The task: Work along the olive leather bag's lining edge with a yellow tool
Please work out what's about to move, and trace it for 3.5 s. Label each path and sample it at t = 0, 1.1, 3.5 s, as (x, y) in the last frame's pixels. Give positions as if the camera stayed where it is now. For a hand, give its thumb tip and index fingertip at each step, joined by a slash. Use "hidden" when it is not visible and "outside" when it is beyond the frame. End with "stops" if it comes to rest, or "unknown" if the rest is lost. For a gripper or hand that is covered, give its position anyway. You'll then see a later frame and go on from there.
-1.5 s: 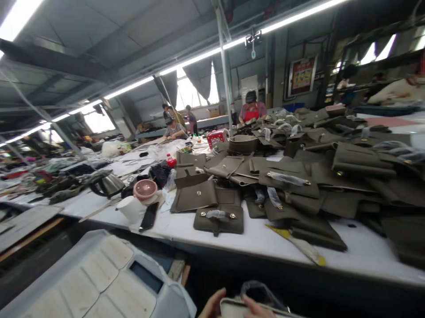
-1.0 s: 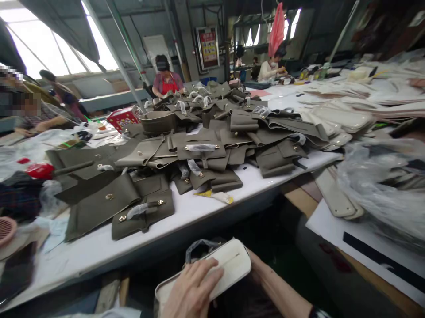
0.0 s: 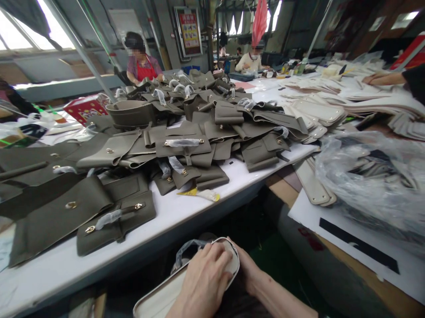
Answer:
left hand: (228, 273)/(234, 264) (220, 244)/(230, 246) (203, 275)/(213, 251)

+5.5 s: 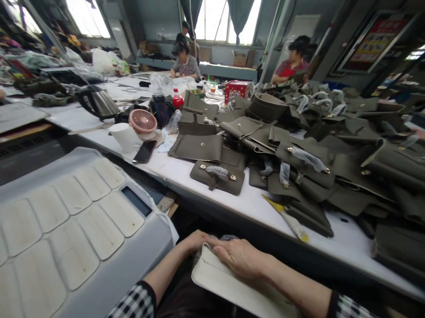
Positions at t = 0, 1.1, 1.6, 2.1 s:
olive leather bag with white lining: (236, 284) (261, 290) (247, 288) (240, 282)
left hand: (220, 234)/(211, 246) (250, 274)/(244, 271) (276, 312)/(266, 317) (276, 311)/(266, 316)
right hand: (217, 248)/(207, 241) (320, 288)/(283, 279) unknown

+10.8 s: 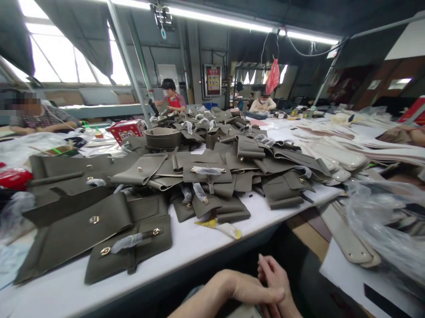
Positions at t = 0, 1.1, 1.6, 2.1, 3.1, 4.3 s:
olive leather bag with white lining: (229, 309) outside outside outside outside outside
yellow tool with wrapped handle: (219, 227) (276, 296) (266, 288) (257, 281) outside outside
left hand: (278, 288)/outside (285, 285)/outside (280, 287)/outside outside outside/(277, 290) (260, 294)/(258, 261)
right hand: (258, 261)/(260, 278) (254, 298)/outside unknown

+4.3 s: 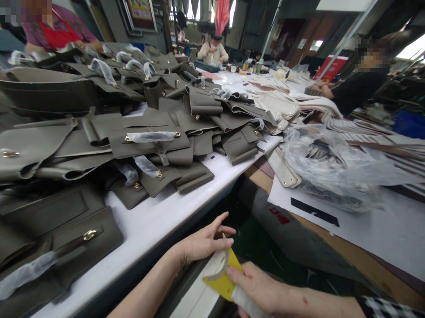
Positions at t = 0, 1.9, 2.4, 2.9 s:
olive leather bag with white lining: (199, 292) (208, 300) (202, 310) (201, 308)
yellow tool with wrapped handle: (236, 287) hidden (242, 232) (230, 234)
left hand: (233, 245)/(227, 215) (221, 249)/(221, 267) (224, 255)/(206, 232) (223, 253)/(206, 228)

